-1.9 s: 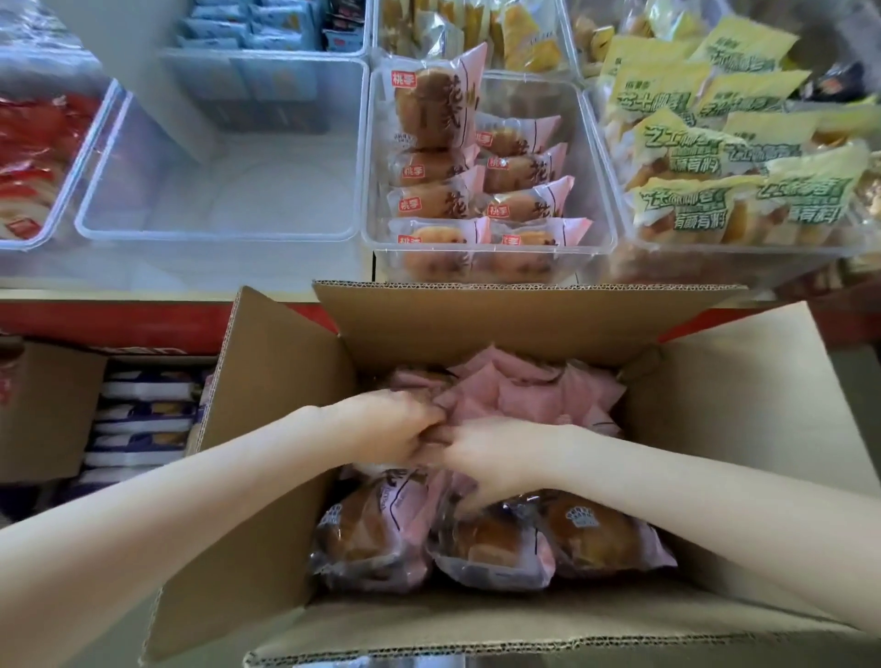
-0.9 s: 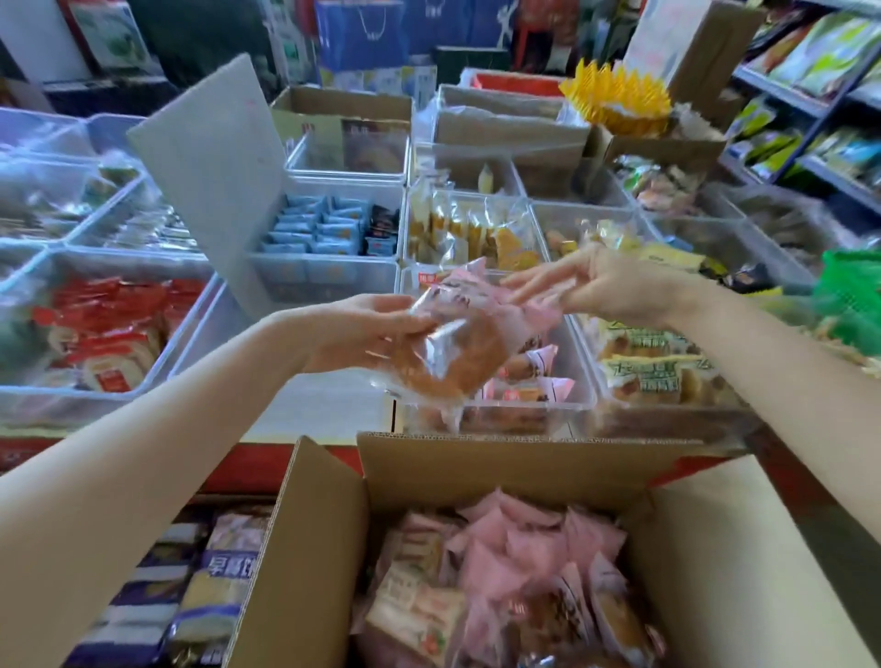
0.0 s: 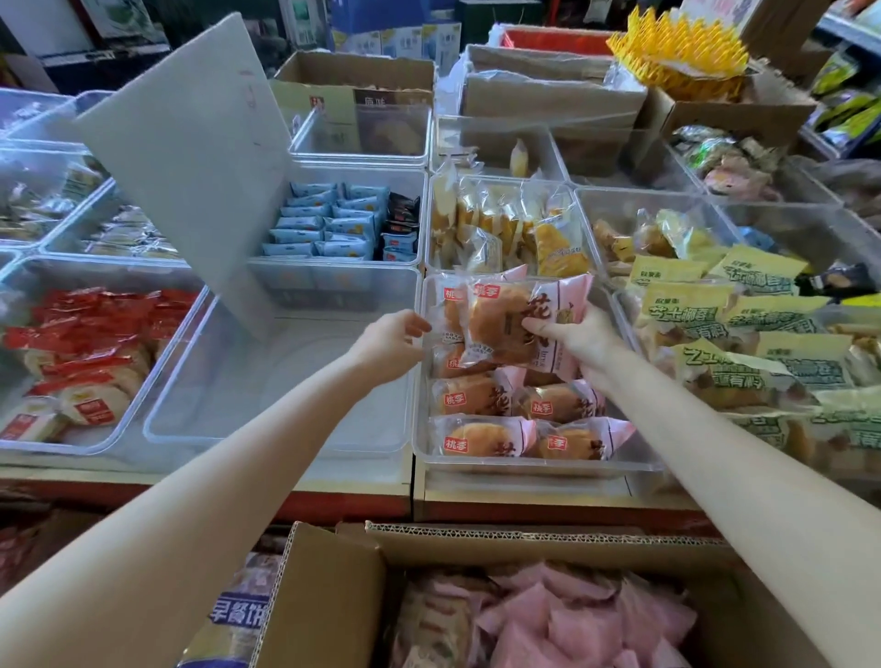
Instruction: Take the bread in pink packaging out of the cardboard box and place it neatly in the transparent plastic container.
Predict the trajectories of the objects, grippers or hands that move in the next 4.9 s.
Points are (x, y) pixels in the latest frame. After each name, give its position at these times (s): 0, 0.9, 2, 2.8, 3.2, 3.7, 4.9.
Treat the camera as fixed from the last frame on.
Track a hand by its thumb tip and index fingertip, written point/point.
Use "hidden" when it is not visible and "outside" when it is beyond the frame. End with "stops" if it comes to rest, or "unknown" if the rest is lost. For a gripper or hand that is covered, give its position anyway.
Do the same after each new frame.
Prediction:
bread bun in pink wrapper: (523, 324) (475, 336) (481, 330) stops
bread bun in pink wrapper: outside outside outside (695, 623) (556, 343) (517, 316) (476, 381)
left hand: (417, 348)/(429, 329) (433, 380)/(451, 337) outside (577, 504)/(598, 563) (548, 285)/(537, 297) (457, 330)/(436, 273) (437, 387)/(437, 368)
right hand: (519, 321)/(534, 306) (497, 324)/(506, 307) outside (660, 568)/(649, 539) (577, 294)/(568, 300) (542, 330)/(560, 281) (503, 404)/(495, 347)

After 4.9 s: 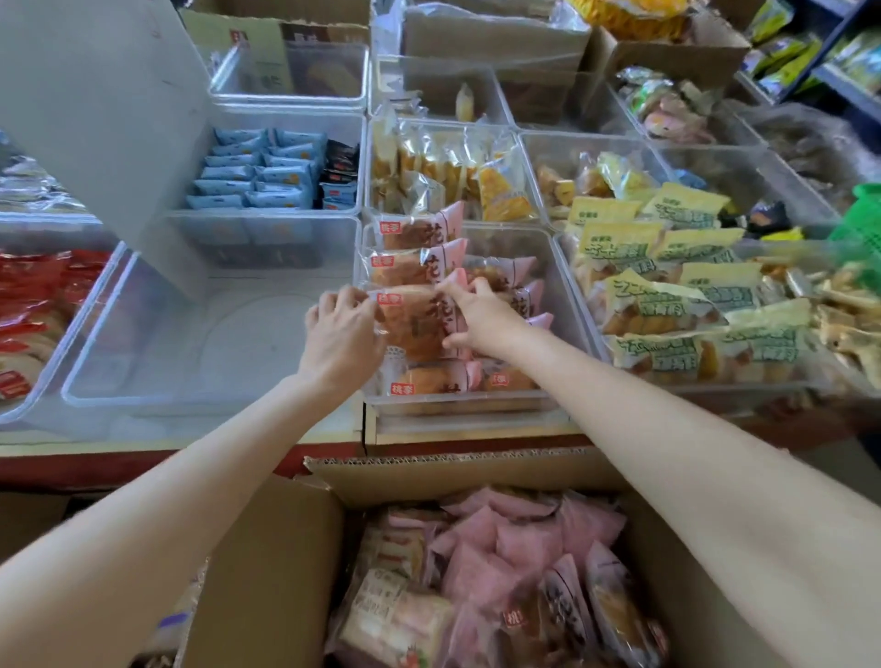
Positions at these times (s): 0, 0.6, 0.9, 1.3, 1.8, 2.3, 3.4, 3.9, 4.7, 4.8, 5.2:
bread bun in pink wrapper: (416, 321) (424, 301) stops
bread bun in pink wrapper: outside outside outside outside (506, 433) (432, 339) (435, 353) stops
bread bun in pink wrapper: (542, 614) (542, 614) (542, 614) (542, 614) (542, 614) (542, 614) (542, 614) (592, 501) (520, 230) (507, 234) (498, 232)
left hand: (375, 327)/(375, 310) (504, 617)/(515, 596) (474, 622)/(496, 594) (543, 632)/(526, 586) (473, 426)/(438, 375) (352, 329)/(352, 296) (481, 575)/(499, 560) (574, 527)/(547, 476) (441, 273)/(446, 243) (434, 292)/(434, 273) (429, 299)/(431, 266)
right hand: (444, 342)/(434, 288) (570, 636)/(566, 623) outside (533, 615)/(565, 612) (504, 360)/(482, 301) (481, 321)/(451, 294) (578, 622)/(563, 582) (620, 448)/(630, 457) (538, 186)/(523, 191) (521, 187)/(504, 190) (507, 170)/(499, 167)

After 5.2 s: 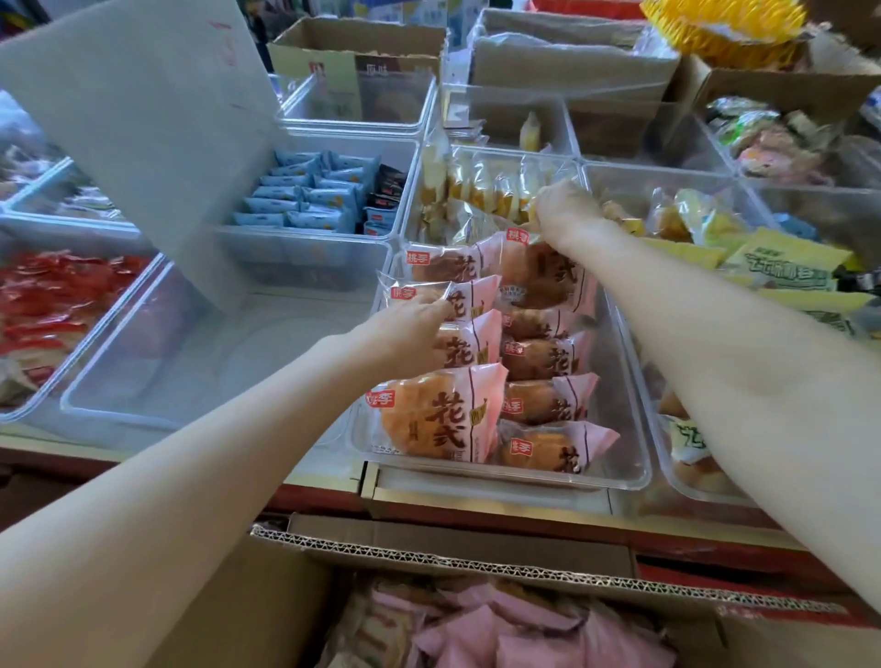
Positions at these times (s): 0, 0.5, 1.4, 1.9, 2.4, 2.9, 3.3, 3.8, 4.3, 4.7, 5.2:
bread bun in pink wrapper: (542, 274) (553, 303) (563, 287) stops
bread bun in pink wrapper: outside outside outside outside (617, 311) (549, 340) (560, 346) stops
bread bun in pink wrapper: outside outside outside outside outside outside outside outside outside outside (427, 649)
left hand: (444, 347)/(454, 308) (479, 324)/(494, 295) outside outside/(588, 635) (476, 385)/(480, 343) (456, 412)/(474, 370) (514, 602)/(541, 583) outside outside outside outside
right hand: (557, 206)/(551, 202) (593, 240)/(576, 242) outside outside/(582, 642) (643, 329)/(640, 269) (583, 316)/(548, 290) (603, 425)/(571, 420) outside outside (493, 664)/(500, 639) outside

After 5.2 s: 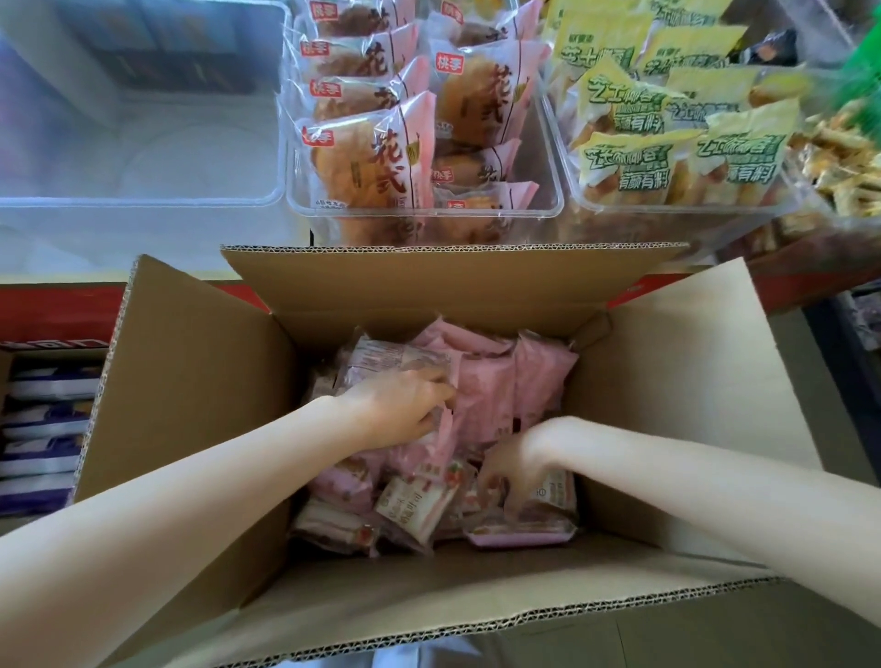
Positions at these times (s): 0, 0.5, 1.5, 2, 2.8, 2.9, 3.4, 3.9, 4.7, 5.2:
bread bun in pink wrapper: (395, 366) (377, 444) (326, 517) (326, 517) (326, 517) (326, 517) (326, 517) (326, 517) (379, 284) (513, 27)
sandwich in pink wrapper: (361, 372) (361, 372) (361, 372) (361, 372) (358, 354) (377, 337) (371, 383) (354, 401) (351, 381) (351, 381)
sandwich in pink wrapper: hidden hidden (375, 417) (368, 417) (353, 425) stops
sandwich in pink wrapper: (429, 443) (433, 447) (439, 454) (461, 465) stops
left hand: (436, 406)/(459, 390) (365, 455)/(360, 410) (339, 446)/(358, 431) (364, 395)/(376, 383) (325, 389)/(342, 365) (340, 357)/(340, 340) (335, 333)/(347, 350) (311, 386)/(325, 355) (304, 235)/(316, 286) (462, 39)/(454, 10)
right hand: (504, 516)/(477, 497) (425, 413)/(432, 397) (439, 444)/(430, 397) (464, 376)/(462, 369) (421, 369)/(413, 366) (423, 352)/(395, 345) (367, 428)/(316, 392) (370, 460)/(362, 458) (425, 134)/(481, 173) outside/(646, 48)

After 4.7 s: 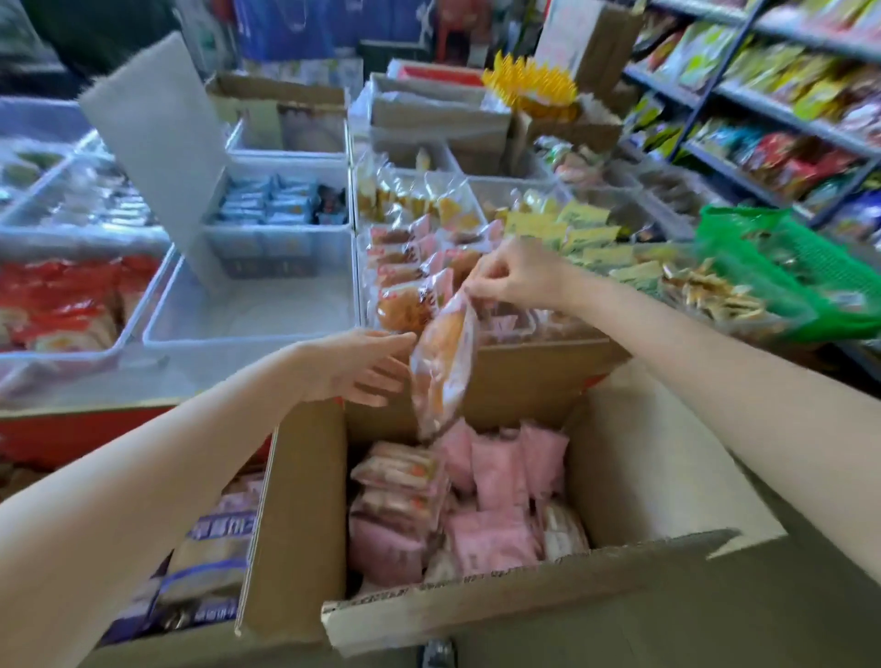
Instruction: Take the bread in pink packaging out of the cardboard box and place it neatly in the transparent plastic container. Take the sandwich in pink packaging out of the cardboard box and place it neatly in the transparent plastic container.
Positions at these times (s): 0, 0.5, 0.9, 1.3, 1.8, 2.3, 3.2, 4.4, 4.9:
bread bun in pink wrapper: (443, 361) (493, 245) (486, 242) (479, 272) (468, 290) (483, 279) stops
sandwich in pink wrapper: (402, 468) (402, 468) (402, 468) (402, 468) (402, 468) (402, 468) (389, 471) (265, 262) (239, 279)
left hand: (411, 335)/(414, 361) (474, 251)/(466, 240) (472, 229)/(476, 215) (464, 286)/(438, 239) (439, 314)/(433, 275) (460, 312)/(474, 297) (367, 420)/(379, 422) (244, 254)/(247, 243) (159, 287)/(176, 277)
right hand: (469, 287)/(493, 302) (552, 230)/(555, 250) (502, 248)/(489, 190) (484, 269)/(475, 247) (473, 302)/(466, 244) (495, 288)/(482, 272) (403, 493)/(409, 443) (281, 241)/(266, 225) (247, 263)/(243, 255)

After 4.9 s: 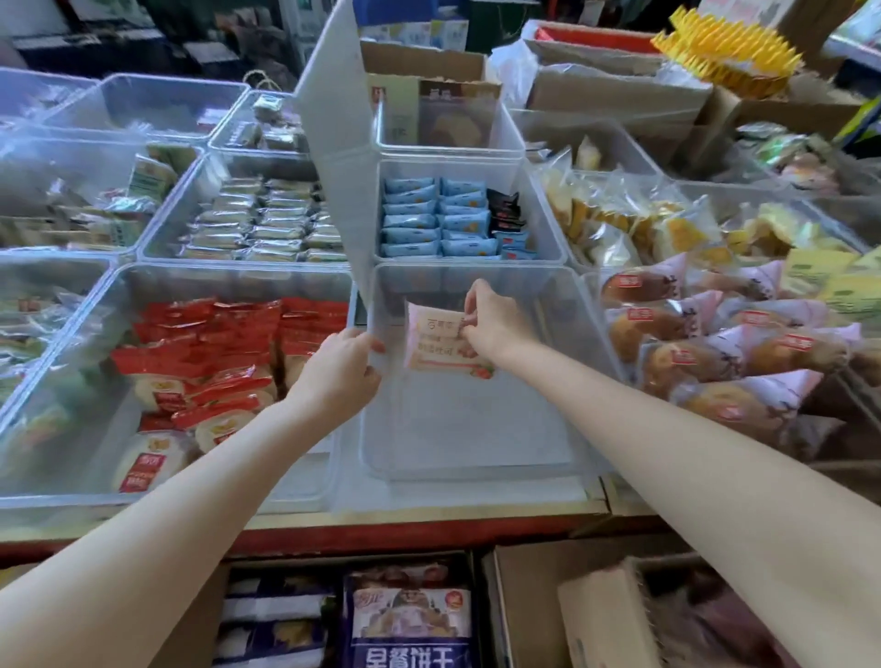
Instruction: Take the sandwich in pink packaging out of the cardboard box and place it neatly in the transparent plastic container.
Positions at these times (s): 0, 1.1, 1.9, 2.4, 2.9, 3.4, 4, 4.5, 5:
sandwich in pink wrapper: (449, 340) (435, 310) stops
sandwich in pink wrapper: outside outside outside outside (479, 343) (421, 337) (439, 337) stops
sandwich in pink wrapper: (749, 608) (749, 608) (749, 608) (749, 608) (749, 608) (749, 608) (749, 608) (749, 608) (819, 656)
left hand: (365, 364)/(378, 343) (490, 369)/(503, 365) outside/(749, 658) outside/(832, 604) (395, 333)/(408, 314) (365, 350)/(383, 325) (575, 388)/(598, 372) outside/(819, 647) outside
right hand: (470, 324)/(466, 312) (542, 310)/(505, 312) outside/(693, 646) outside (524, 324)/(505, 321) (446, 334)/(441, 309) (655, 366)/(628, 366) (871, 646)/(805, 608) outside/(871, 661)

